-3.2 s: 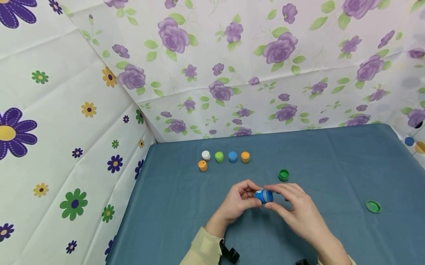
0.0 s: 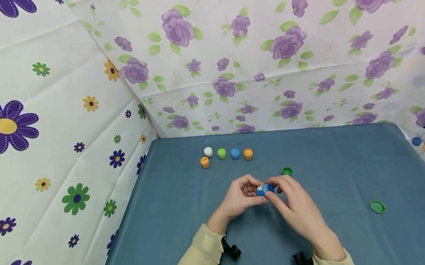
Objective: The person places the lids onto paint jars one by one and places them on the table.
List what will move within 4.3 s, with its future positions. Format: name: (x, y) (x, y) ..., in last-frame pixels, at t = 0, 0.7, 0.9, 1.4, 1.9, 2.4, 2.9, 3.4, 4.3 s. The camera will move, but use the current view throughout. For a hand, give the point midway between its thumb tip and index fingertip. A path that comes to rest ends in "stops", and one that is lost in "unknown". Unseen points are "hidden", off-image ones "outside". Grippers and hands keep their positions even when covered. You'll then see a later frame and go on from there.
dark blue paint jar: (262, 191) (263, 192) (251, 184) (221, 166) stops
dark blue jar lid: (270, 190) (267, 190) (252, 182) (221, 163) stops
left hand: (261, 192) (262, 189) (251, 181) (220, 163) (219, 162) (218, 162) (216, 164) (250, 164) (284, 172)
right hand: (262, 186) (261, 187) (268, 181) (277, 182) (282, 184) (283, 185) (284, 188) (305, 187) (375, 204)

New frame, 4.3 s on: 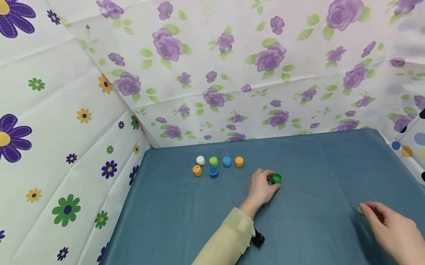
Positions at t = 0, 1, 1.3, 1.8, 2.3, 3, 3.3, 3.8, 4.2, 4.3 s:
dark green paint jar: (276, 179) (254, 183) (248, 183) (246, 183) (247, 183) (250, 186) (252, 187) stops
dark green jar lid: (361, 210) (361, 210) (361, 210) (361, 210) (360, 210) (288, 192) (265, 184) (254, 187) (254, 190) (255, 191)
left hand: (274, 178) (254, 184) (249, 183) (245, 184) (245, 183) (248, 186) (250, 187) stops
right hand: (360, 206) (368, 210) (361, 215) (355, 206) (351, 208) (283, 186) (260, 181) (253, 186) stops

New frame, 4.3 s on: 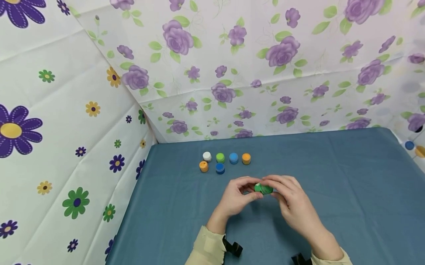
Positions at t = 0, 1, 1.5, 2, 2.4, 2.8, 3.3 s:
dark green jar lid: (267, 189) (267, 191) (268, 190) (268, 189) (268, 188) (269, 188) (258, 183)

